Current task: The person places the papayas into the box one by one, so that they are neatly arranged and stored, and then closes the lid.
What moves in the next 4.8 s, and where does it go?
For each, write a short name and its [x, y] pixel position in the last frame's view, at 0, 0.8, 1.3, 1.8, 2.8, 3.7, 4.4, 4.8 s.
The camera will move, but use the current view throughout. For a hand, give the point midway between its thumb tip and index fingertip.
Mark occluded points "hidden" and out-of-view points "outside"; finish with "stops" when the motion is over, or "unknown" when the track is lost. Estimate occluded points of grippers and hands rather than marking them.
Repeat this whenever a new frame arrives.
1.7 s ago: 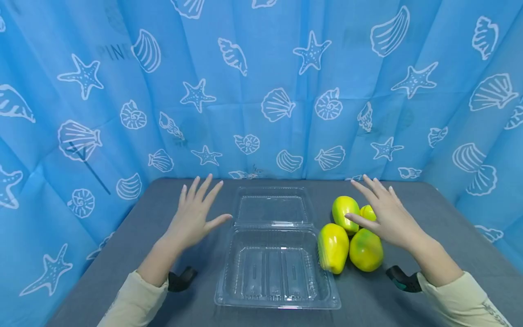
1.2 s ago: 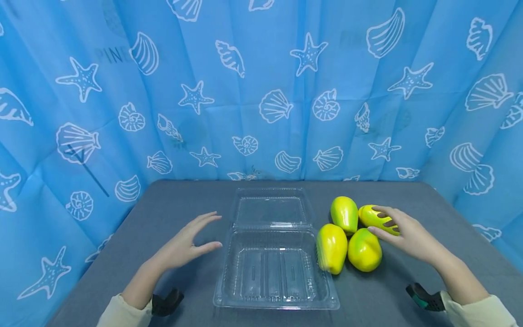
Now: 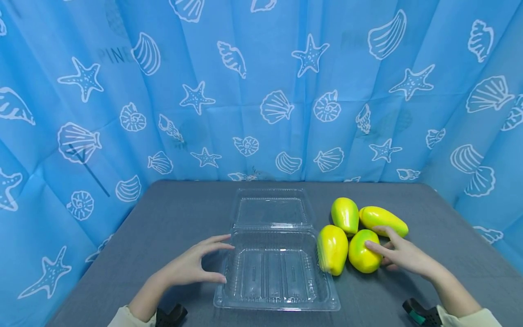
yellow-green papaya: [365, 252] [365, 251] [368, 249] [370, 244] [358, 231] [341, 230] [326, 230] [315, 231]
right hand: [377, 235] [375, 235] [377, 233] [380, 229] [365, 216] [348, 217] [332, 220] [321, 221]

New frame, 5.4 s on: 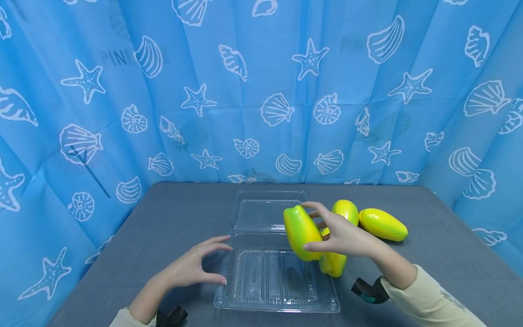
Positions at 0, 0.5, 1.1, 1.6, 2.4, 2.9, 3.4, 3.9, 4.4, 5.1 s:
yellow-green papaya: [303, 233] [292, 234] [281, 237] [272, 240] [260, 245] [255, 248] stops
right hand: [306, 224] [295, 226] [285, 231] [277, 236] [264, 242] [259, 247] [256, 248] [255, 249] [257, 245] [269, 240]

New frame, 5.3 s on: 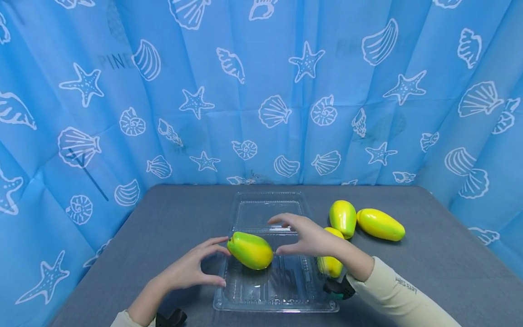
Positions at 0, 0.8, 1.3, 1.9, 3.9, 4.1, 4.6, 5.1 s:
yellow-green papaya: [330, 254] [330, 254] [330, 254] [330, 254] [337, 250] [338, 247] [340, 244] [335, 243]
right hand: [278, 237] [318, 229] [333, 237] [337, 248] [343, 249] [345, 247] [346, 242] [340, 241]

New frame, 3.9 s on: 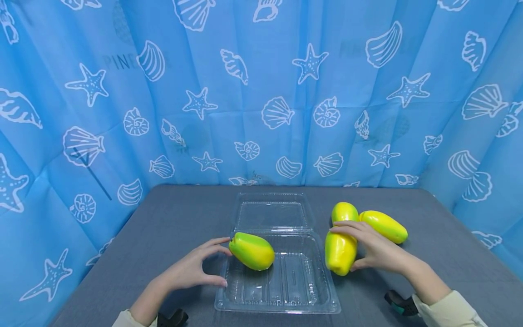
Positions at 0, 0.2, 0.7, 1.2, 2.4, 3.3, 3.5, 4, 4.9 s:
yellow-green papaya: [341, 251] [342, 247] [343, 243] [339, 243] [318, 244] [302, 249] [297, 251] [287, 256] [272, 268]
right hand: [346, 251] [348, 248] [349, 244] [343, 243] [323, 243] [306, 248] [302, 250] [291, 253] [278, 266]

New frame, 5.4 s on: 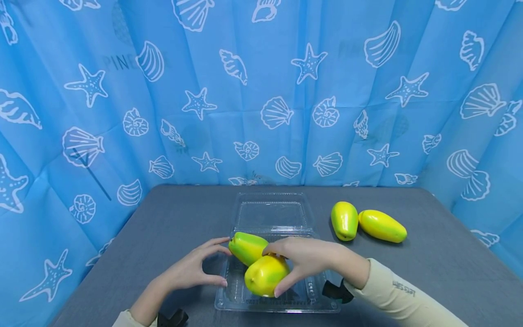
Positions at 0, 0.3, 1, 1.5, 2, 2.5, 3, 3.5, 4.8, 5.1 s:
yellow-green papaya: [266, 275] [263, 279] [257, 281] [257, 284] [257, 285] [252, 284] stops
right hand: [272, 273] [269, 276] [262, 279] [259, 281] [257, 280] [254, 277] [255, 276] [262, 265] [351, 210] [374, 205]

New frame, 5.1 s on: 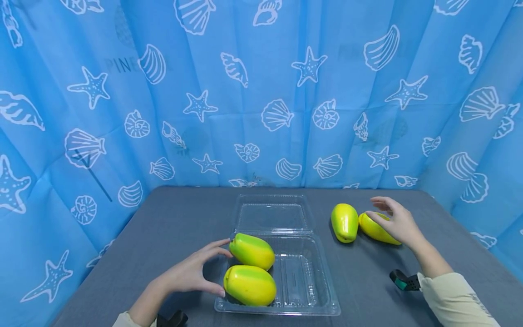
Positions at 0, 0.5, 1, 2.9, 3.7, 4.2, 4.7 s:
yellow papaya: [380, 228] [380, 228] [380, 230] [373, 215] [361, 215] [356, 217] [350, 219]
right hand: [374, 206] [394, 216] [392, 223] [381, 209] [372, 209] [365, 211] [359, 213]

